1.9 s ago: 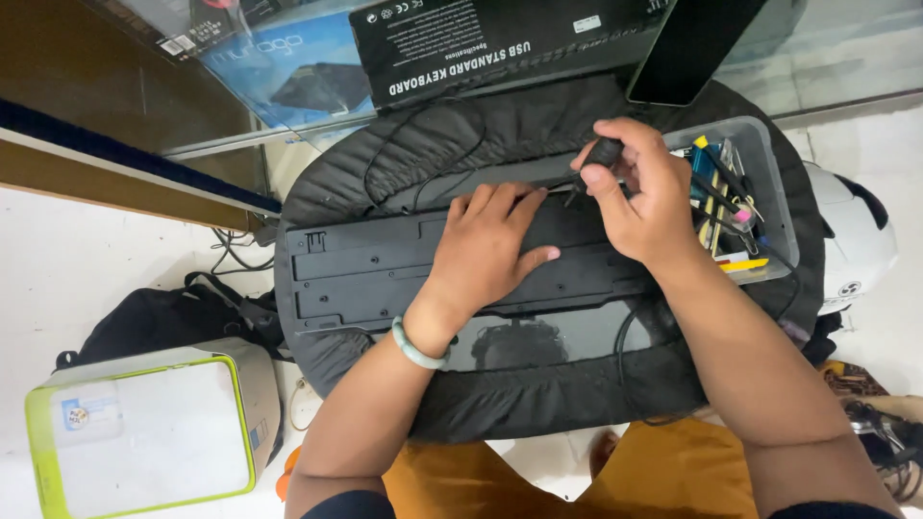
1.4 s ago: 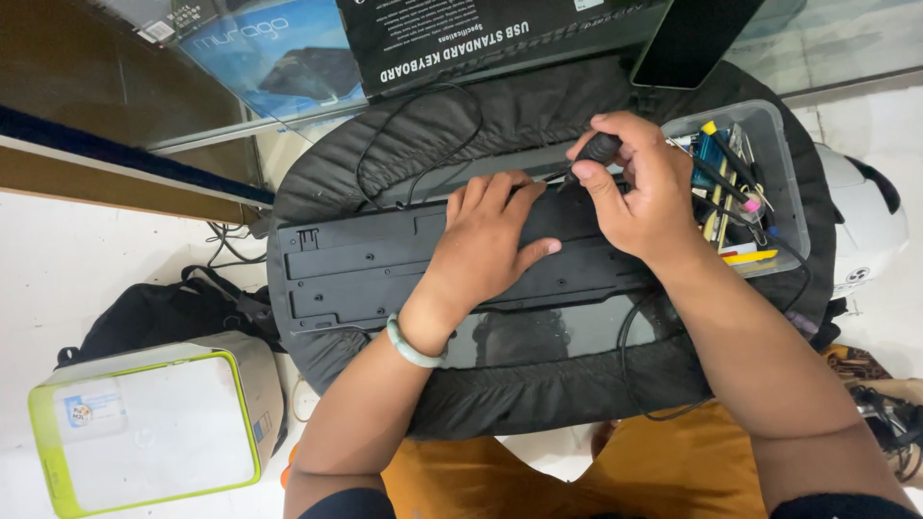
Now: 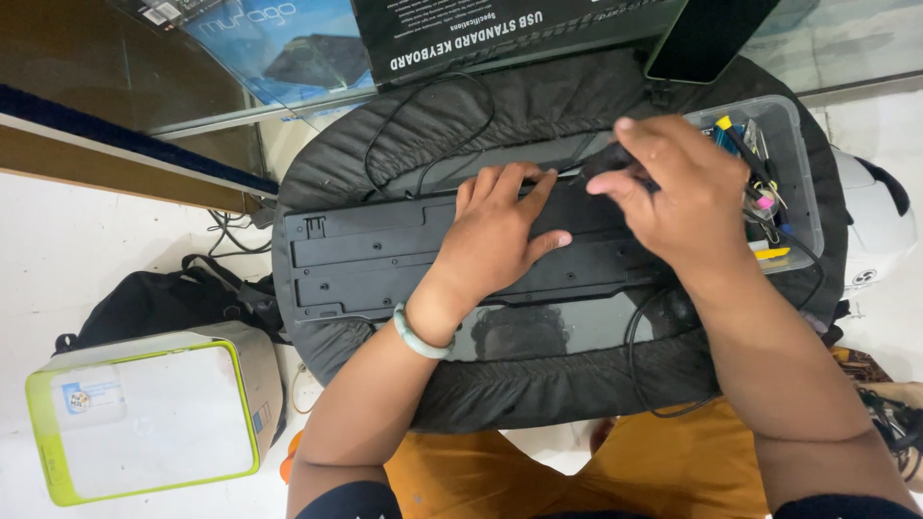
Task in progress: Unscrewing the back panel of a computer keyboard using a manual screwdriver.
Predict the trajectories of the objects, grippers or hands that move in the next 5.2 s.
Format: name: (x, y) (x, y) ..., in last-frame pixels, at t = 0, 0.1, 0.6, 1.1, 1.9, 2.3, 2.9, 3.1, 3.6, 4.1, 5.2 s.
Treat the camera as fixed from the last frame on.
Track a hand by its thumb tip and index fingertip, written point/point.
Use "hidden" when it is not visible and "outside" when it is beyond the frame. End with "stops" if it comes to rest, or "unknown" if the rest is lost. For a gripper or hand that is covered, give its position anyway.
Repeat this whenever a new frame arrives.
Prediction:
right hand: (588, 170)/(611, 118) (591, 156)/(636, 126) (579, 171)/(591, 145) (586, 149)/(601, 102) (569, 169)/(570, 145) (584, 161)/(572, 151) (577, 153)/(582, 135) (570, 164)/(576, 135) (576, 152)/(607, 129) (575, 164)/(590, 140) (585, 156)/(579, 140)

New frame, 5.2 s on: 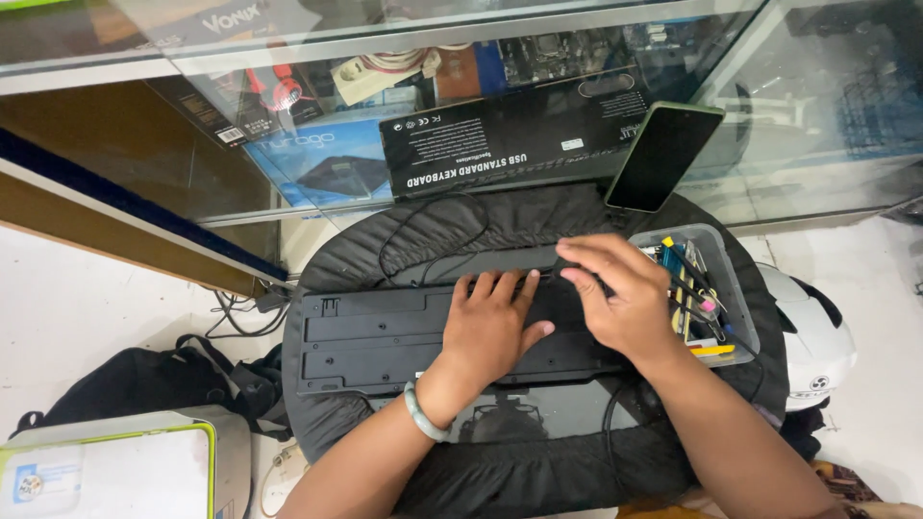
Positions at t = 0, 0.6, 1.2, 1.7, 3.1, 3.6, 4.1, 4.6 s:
black-handled screwdriver: (568, 264) (572, 259) (576, 261) (580, 256) (579, 268) (578, 259) (584, 257) (590, 256)
left hand: (549, 328)/(534, 279) (549, 327)/(533, 280) (550, 326)/(533, 280) (551, 327)/(534, 280) (551, 332)/(536, 282) (550, 330)/(535, 280) (555, 310)/(548, 283) (550, 280)/(549, 273)
right hand: (558, 263)/(552, 251) (567, 254)/(565, 243) (569, 260)/(559, 256) (578, 250)/(590, 239) (556, 274)/(574, 259) (565, 260)/(586, 248) (584, 255)/(600, 244) (590, 250)/(604, 241)

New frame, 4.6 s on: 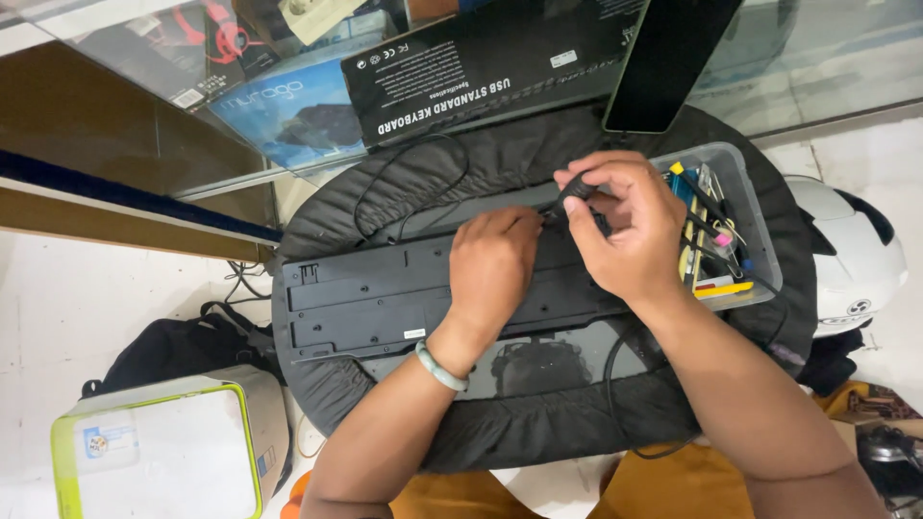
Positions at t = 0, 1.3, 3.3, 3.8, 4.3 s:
black-handled screwdriver: (570, 199) (548, 277) (568, 248) stops
left hand: (537, 225)/(536, 217) (530, 339)/(528, 335) (161, 368)/(181, 357) unknown
right hand: (570, 192)/(585, 180) (550, 315)/(525, 248) unknown

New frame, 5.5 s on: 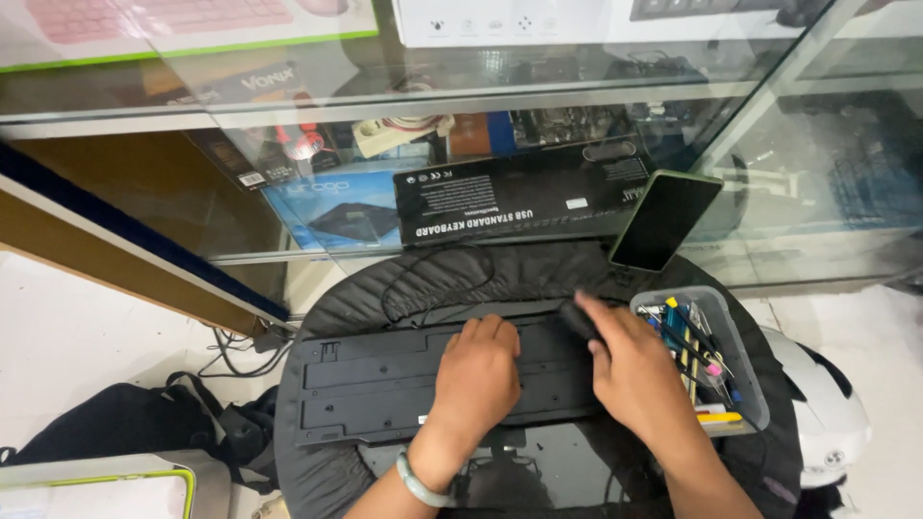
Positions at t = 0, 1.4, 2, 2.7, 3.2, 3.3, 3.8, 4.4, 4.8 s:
black-handled screwdriver: (584, 323) (639, 302) (593, 316) (501, 309) (498, 306) (498, 305) (491, 308) (487, 306) (481, 310)
left hand: (497, 358)/(508, 353) (426, 326)/(441, 319) (444, 334)/(468, 323) (450, 334)/(472, 323) (450, 333)/(474, 321) (449, 332)/(474, 320) (452, 333)/(475, 319) (481, 355)/(472, 332) (483, 356)/(469, 333)
right hand: (599, 344)/(582, 297) (630, 312)/(672, 281) (595, 327)/(623, 282) (505, 312)/(518, 272) (502, 308)/(512, 274) (502, 310)/(512, 275) (489, 315)/(498, 277) (481, 305)/(487, 281) (480, 310)/(471, 288)

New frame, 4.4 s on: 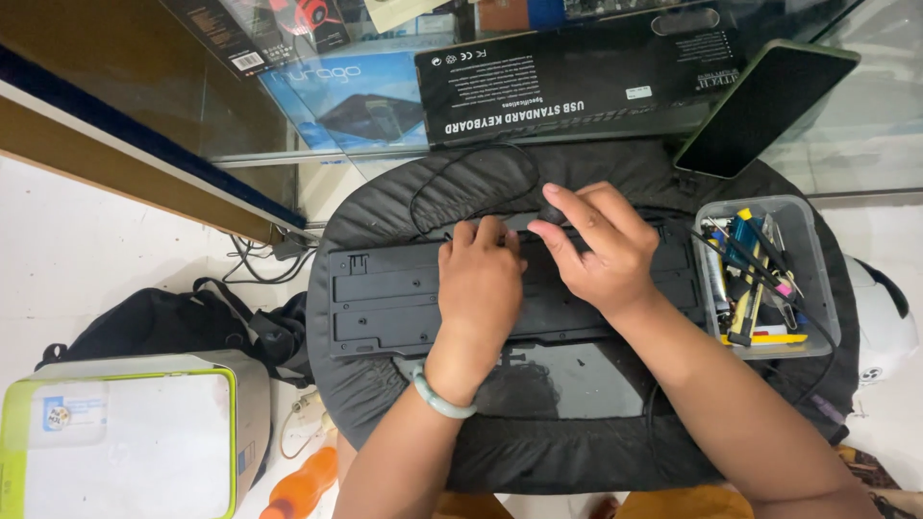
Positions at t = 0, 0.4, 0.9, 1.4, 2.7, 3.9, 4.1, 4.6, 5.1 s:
black-handled screwdriver: (548, 219) (543, 224) (540, 231) (552, 220) (556, 220) (570, 216) (577, 212) (668, 187) (701, 184)
left hand: (522, 269)/(511, 244) (523, 270)/(508, 246) (524, 268)/(508, 245) (523, 270)/(509, 243) (524, 267)/(511, 240) (532, 240)/(526, 233) (533, 240)/(524, 234) (536, 239)/(524, 242) (585, 364)/(576, 372)
right hand: (536, 217)/(546, 187) (538, 222)/(528, 197) (535, 229)/(529, 206) (541, 216)/(542, 196) (551, 227)/(540, 209) (562, 228)/(586, 194) (576, 218)/(595, 194) (668, 196)/(722, 173) (705, 190)/(755, 168)

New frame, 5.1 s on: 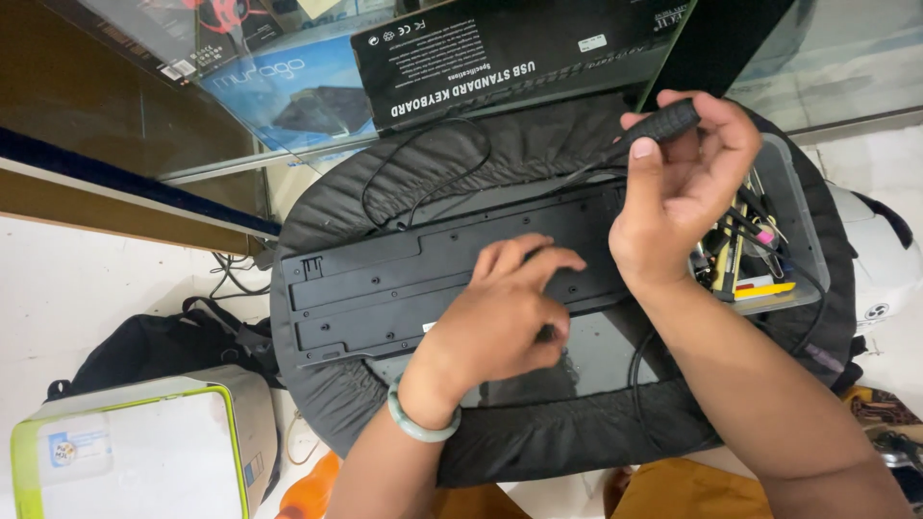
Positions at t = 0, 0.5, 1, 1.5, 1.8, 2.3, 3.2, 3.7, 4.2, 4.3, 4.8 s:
black-handled screwdriver: (642, 136) (629, 148) (592, 186) (590, 225) (583, 230) (572, 246) (574, 237) (580, 237) (593, 231) (598, 228) (605, 222)
left hand: (556, 344)/(547, 353) (553, 355)/(544, 359) (549, 295)/(540, 235) (540, 262)/(537, 241) (541, 261)/(538, 246) (543, 260)/(540, 245) (544, 260)/(541, 246) (544, 259)/(543, 245) (543, 259)/(549, 253) (541, 259)/(553, 254) (557, 264)/(551, 275)
right hand: (647, 142)/(697, 110) (634, 154)/(672, 114) (606, 190)/(626, 130) (603, 226)/(614, 184) (591, 231)/(597, 193) (562, 248)/(561, 228) (569, 241)/(556, 239) (585, 238)/(590, 210) (581, 241)/(625, 229) (578, 238)/(635, 228) (612, 229)/(628, 201)

